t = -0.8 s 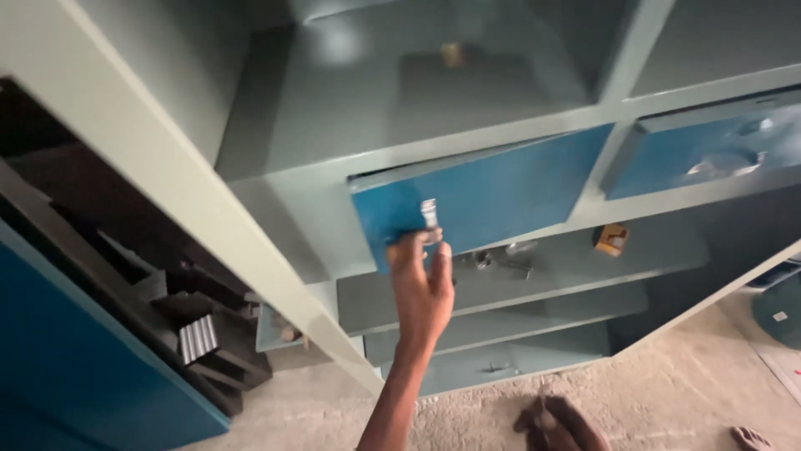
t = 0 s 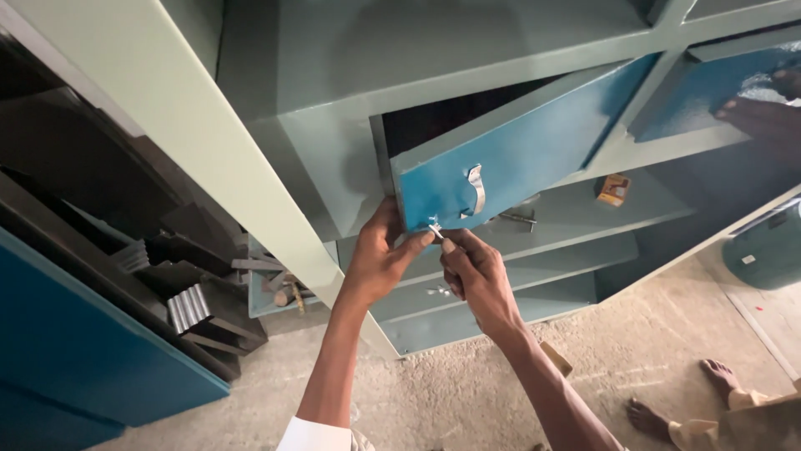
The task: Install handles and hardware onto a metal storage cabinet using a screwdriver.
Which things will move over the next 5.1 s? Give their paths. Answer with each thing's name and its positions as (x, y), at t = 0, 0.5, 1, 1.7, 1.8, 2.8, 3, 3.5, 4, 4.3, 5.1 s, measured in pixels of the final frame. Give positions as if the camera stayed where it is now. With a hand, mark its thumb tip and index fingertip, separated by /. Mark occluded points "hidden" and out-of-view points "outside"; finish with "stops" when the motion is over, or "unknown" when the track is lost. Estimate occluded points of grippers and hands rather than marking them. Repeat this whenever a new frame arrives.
small blue cabinet door with chrome handle: (519, 153) (520, 150) (520, 149) (555, 182) (555, 184) (518, 131) (521, 147) (503, 152) (545, 184) (573, 205) (529, 202)
bunch of silver keys: (442, 237) (441, 235) (447, 239) (531, 291) (526, 289) (450, 189) (420, 189) (405, 209) (448, 276) (510, 304) (633, 298)
left hand: (430, 234)/(418, 204) (432, 230)/(420, 204) (437, 241)/(432, 222) (488, 304)/(493, 256) (493, 308)/(495, 255) (410, 319)/(410, 317) (430, 193)/(431, 194) (396, 195)/(409, 218) (434, 264)/(433, 283) (487, 310)/(455, 274) (600, 382)/(564, 318)
right hand: (447, 243)/(432, 238) (447, 240)/(432, 236) (453, 245)/(438, 252) (526, 297)/(525, 296) (523, 300)/(526, 292) (441, 206)/(439, 194) (475, 293)/(483, 258) unknown

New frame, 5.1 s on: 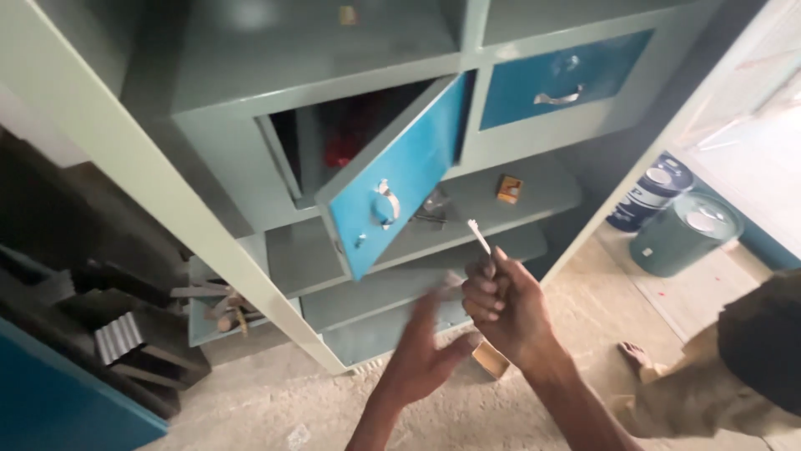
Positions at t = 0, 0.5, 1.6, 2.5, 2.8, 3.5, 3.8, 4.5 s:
small blue cabinet door with chrome handle: (398, 173) (398, 173) (416, 178) (424, 210) (420, 203) (380, 142) (372, 143) (368, 164)
bunch of silver keys: (486, 251) (522, 300) (419, 265) (449, 265) (446, 265) hidden hidden (363, 251)
left hand: (466, 322)/(435, 272) (501, 379)/(506, 381) (365, 271)/(350, 240) (420, 283)/(401, 247) (415, 281)/(398, 245) (332, 423)/(333, 413) (342, 392)/(343, 381) (333, 233)/(318, 211)
right hand: (503, 253)/(495, 275) (541, 277)/(528, 271) (425, 267)/(425, 276) (442, 270)/(439, 285) (443, 266)/(452, 283) (328, 213)/(326, 209) (327, 214)/(332, 216) (364, 245)/(363, 263)

